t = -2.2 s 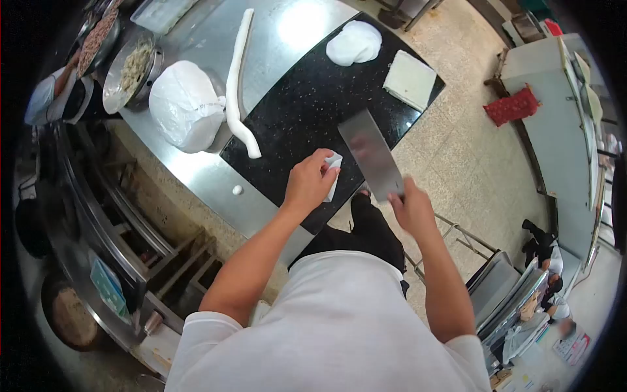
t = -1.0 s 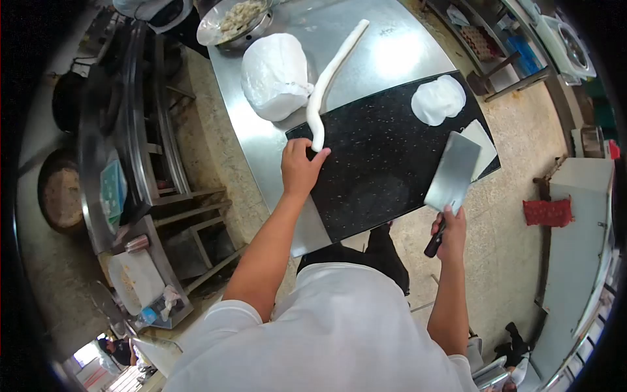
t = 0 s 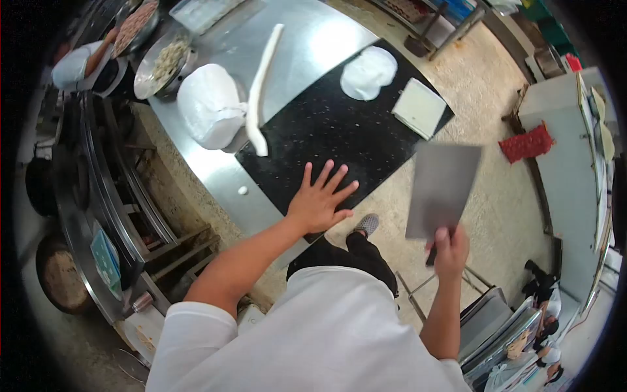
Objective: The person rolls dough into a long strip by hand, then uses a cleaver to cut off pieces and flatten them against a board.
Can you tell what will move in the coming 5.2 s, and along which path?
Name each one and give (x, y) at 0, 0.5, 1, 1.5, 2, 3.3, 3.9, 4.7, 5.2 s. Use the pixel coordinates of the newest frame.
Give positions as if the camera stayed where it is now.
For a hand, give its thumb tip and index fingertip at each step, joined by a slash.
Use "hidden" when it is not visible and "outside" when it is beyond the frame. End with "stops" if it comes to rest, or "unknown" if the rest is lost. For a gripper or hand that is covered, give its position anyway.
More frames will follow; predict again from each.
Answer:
steel cleaver with black handle: (442, 192) (358, 228) (349, 231) (349, 233) (355, 234) (362, 242) (348, 219) (390, 142) (283, 163)
thin round dough wrapper: hidden hidden hidden (320, 185) (320, 185) (329, 200) (349, 176) (356, 90) (356, 90)
left hand: (349, 211)/(354, 183) (361, 210)/(372, 178) (356, 229)/(374, 203) (355, 227)/(372, 202) (361, 227)/(379, 204) (343, 187)/(333, 179) (349, 155)/(349, 143) (268, 147)/(255, 146) (252, 151)/(248, 148)
right hand: (439, 223)/(435, 222) (369, 230)/(375, 227) (354, 244)/(361, 223) (351, 247)/(367, 231) (353, 245)/(370, 227) (370, 274)/(384, 266) (372, 233)/(378, 222) (394, 173)/(393, 173) (320, 186)/(322, 181)

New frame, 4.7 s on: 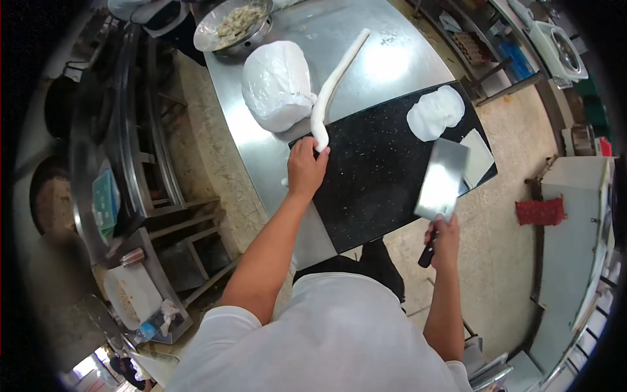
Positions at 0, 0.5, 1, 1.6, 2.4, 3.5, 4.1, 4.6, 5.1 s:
steel cleaver with black handle: (442, 181) (341, 169) (493, 228) (370, 246) (379, 246) (386, 262) (388, 248) (374, 264) (372, 201)
thin round dough wrapper: hidden (311, 148) hidden hidden hidden (365, 209) (365, 209) (366, 224) (371, 217)
left hand: (328, 147)/(315, 142) (313, 147)/(309, 142) (397, 228)/(409, 202) (391, 241)/(413, 218) (395, 237)/(415, 217) (401, 250)/(419, 234) (405, 242)/(424, 224) (391, 222)/(385, 209) (379, 213)/(381, 203)
right hand: (437, 211)/(435, 211) (372, 204)/(375, 199) (480, 247)/(470, 246) (379, 249)/(382, 248) (375, 260)/(395, 248) (381, 267)/(397, 258) (386, 259)/(405, 249) (372, 295)/(390, 287) (381, 240)/(394, 230)

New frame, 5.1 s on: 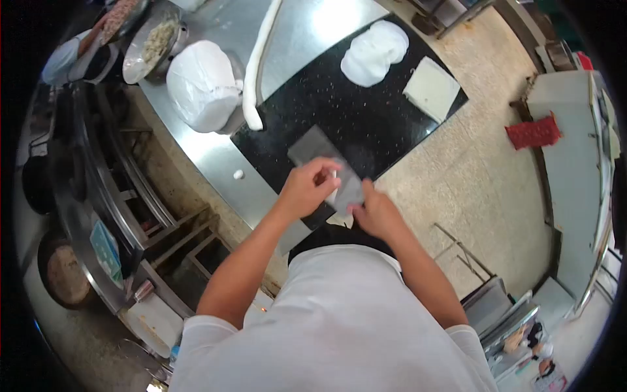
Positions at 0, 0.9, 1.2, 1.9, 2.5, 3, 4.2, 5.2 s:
steel cleaver with black handle: (331, 167) (430, 110) (373, 152) (312, 184) (434, 106) (348, 201) (357, 195) (360, 182)
long white dough strip: (255, 59) (254, 60) (297, 85) stops
thin round dough wrapper: (334, 183) (353, 73) stops
left hand: (335, 178)/(336, 167) (263, 112)/(246, 116) (260, 146)/(251, 135) (257, 157)/(250, 165) (373, 181)/(379, 149) (363, 189)/(382, 161) (373, 180)/(390, 153) (374, 171)/(392, 142)
right hand: (352, 205)/(365, 190) (429, 136)/(426, 141) (380, 195)/(380, 193) (344, 216)/(349, 210) (434, 129)/(428, 137) (359, 201)/(368, 207) (356, 217)/(378, 199) (360, 201)/(378, 188)

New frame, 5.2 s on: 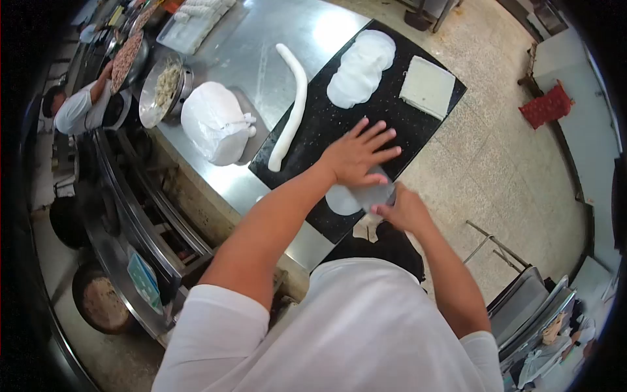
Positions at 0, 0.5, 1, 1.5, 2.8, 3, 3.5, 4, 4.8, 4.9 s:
steel cleaver with black handle: (372, 192) (390, 182) (389, 198) (380, 200) (427, 85) stops
long white dough strip: (299, 108) (299, 108) (299, 108) (299, 108) (315, 132) (301, 158) (309, 187) (309, 169) (294, 178) (290, 164)
thin round dough wrapper: (342, 199) (342, 199) (333, 195) (365, 128) (338, 91) stops
left hand: (384, 179)/(397, 148) (406, 169)/(419, 136) (350, 178)/(344, 170) (342, 118)/(339, 107) (326, 181)/(326, 177) (301, 173)/(301, 162) (327, 197)/(311, 172) (324, 173)/(314, 149) (316, 203)/(305, 177) (314, 170)/(300, 143)
right hand: (376, 210)/(393, 195) (394, 200)/(414, 183) (401, 236)/(415, 227) (410, 222)/(414, 207) (324, 171)/(326, 167) (333, 201)/(340, 188) (348, 198)/(353, 170) (336, 194)/(347, 159) (349, 213)/(352, 181) (347, 172)/(353, 141)

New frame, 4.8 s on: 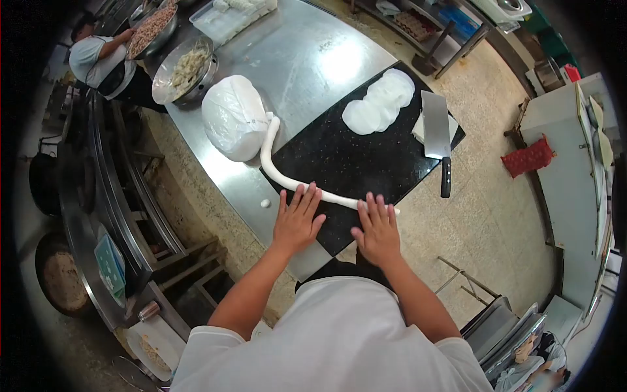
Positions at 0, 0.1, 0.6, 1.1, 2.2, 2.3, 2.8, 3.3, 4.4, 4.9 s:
steel cleaver with black handle: (436, 127) (436, 127) (436, 127) (435, 127) (294, 208) (296, 206) (407, 220) (430, 162) (374, 221) (374, 224)
long white dough strip: (304, 188) (302, 174) (310, 180) (295, 170) (318, 135) stops
thin round dough wrapper: hidden hidden hidden hidden hidden (281, 194) hidden hidden (348, 217) (348, 217)
left hand: (322, 215)/(316, 189) (328, 183)/(320, 156) (325, 202)/(325, 184) (343, 157)/(340, 147) (281, 196)/(276, 188) (280, 197)/(277, 189) (350, 228)/(346, 212) (384, 214)/(390, 184) (380, 213)/(398, 191) (384, 210)/(399, 188)
right hand: (352, 228)/(361, 199) (358, 190)/(368, 163) (382, 216)/(399, 190) (441, 154)/(439, 161) (329, 238)/(334, 236) (330, 239)/(334, 231) (421, 254)/(422, 253) (432, 184)/(429, 192) (374, 239)/(389, 225) (374, 239)/(391, 225)

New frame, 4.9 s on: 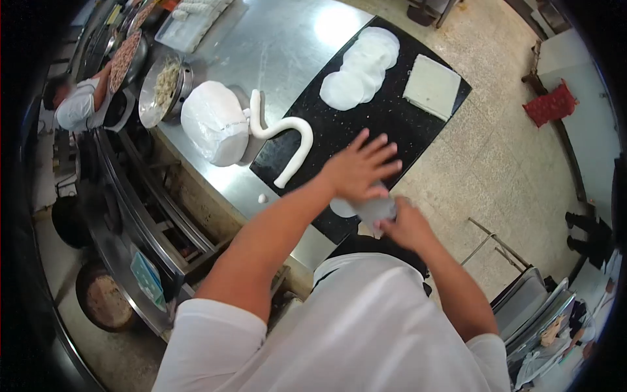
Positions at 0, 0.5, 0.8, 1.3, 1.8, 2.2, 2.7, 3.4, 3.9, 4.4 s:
steel cleaver with black handle: (373, 208) (379, 200) (398, 211) (385, 207) (376, 248) (349, 169) (404, 183) (335, 179) (343, 220) (432, 104)
thin round dough wrapper: (343, 206) (343, 206) (343, 206) (343, 206) (348, 210) (350, 195) (330, 90) stops
left hand: (384, 191)/(398, 163) (389, 184)/(401, 154) (407, 204)/(421, 177) (391, 199)/(407, 168) (372, 203)/(355, 190) (347, 187)/(345, 175) (310, 94)/(299, 87) (286, 188)/(275, 182) (295, 210)/(289, 201) (382, 194)/(382, 161)
right hand: (379, 222)/(397, 203) (381, 215)/(398, 197) (401, 223)/(418, 206) (386, 223)/(403, 203) (387, 273)/(405, 260) (370, 205)/(382, 191) (430, 210)/(435, 197) (362, 213)/(366, 207) (372, 244)/(377, 239) (437, 128)/(432, 137)

